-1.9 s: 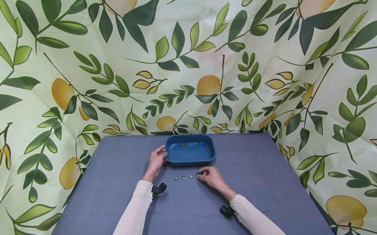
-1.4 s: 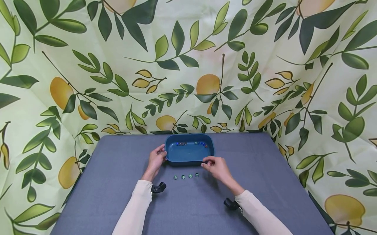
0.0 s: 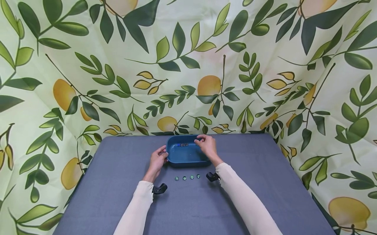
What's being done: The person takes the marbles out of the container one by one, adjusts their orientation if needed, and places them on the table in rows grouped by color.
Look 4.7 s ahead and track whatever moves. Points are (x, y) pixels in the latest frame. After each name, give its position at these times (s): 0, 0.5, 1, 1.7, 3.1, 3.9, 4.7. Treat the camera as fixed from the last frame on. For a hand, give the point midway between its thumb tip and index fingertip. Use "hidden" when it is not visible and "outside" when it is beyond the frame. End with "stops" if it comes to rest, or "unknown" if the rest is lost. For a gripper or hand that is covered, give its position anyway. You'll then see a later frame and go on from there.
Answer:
green glass marble: (197, 144) (197, 144) (196, 145) (197, 145) (197, 143) (203, 162) (207, 171)
right hand: (197, 140) (197, 141) (198, 143) (198, 145) (197, 143) (205, 162) (209, 172)

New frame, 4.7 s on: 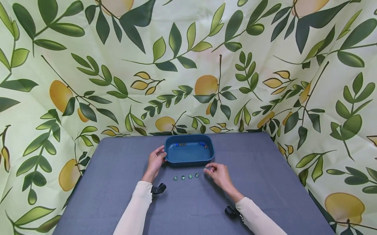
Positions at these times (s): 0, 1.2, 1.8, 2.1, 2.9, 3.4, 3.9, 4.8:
right hand: (207, 171) (206, 176) (209, 167) (210, 157) (200, 135) (191, 136) (188, 141) (187, 144)

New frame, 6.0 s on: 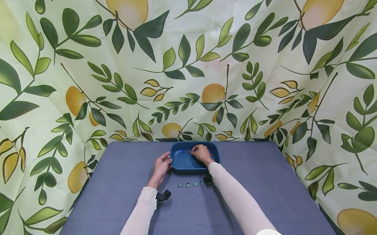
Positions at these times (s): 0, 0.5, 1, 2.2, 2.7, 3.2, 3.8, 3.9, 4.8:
red glass marble: (191, 152) (190, 150) (189, 150) (183, 180) (182, 188) (180, 193) stops
right hand: (193, 153) (192, 150) (191, 151) (184, 182) (183, 192) (182, 195) (181, 195) (181, 194) (190, 180)

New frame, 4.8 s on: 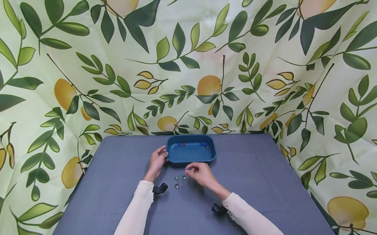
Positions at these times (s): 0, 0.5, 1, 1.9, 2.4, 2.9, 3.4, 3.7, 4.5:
right hand: (187, 173) (193, 156) (193, 146) (187, 141) (185, 143) stops

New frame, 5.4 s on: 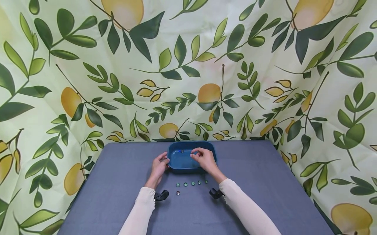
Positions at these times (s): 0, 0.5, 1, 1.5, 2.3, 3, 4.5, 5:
red glass marble: (191, 154) (192, 165) (191, 178) (188, 187) (186, 192) stops
right hand: (192, 155) (193, 166) (192, 179) (188, 190) (186, 194) (187, 193) (192, 148) (187, 146)

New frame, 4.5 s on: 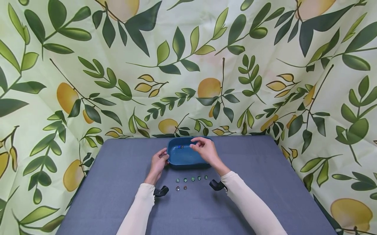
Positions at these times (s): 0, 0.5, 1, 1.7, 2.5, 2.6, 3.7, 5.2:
right hand: (192, 145) (186, 143) (185, 144) (184, 146) (183, 148) (183, 148) (184, 148) (191, 149)

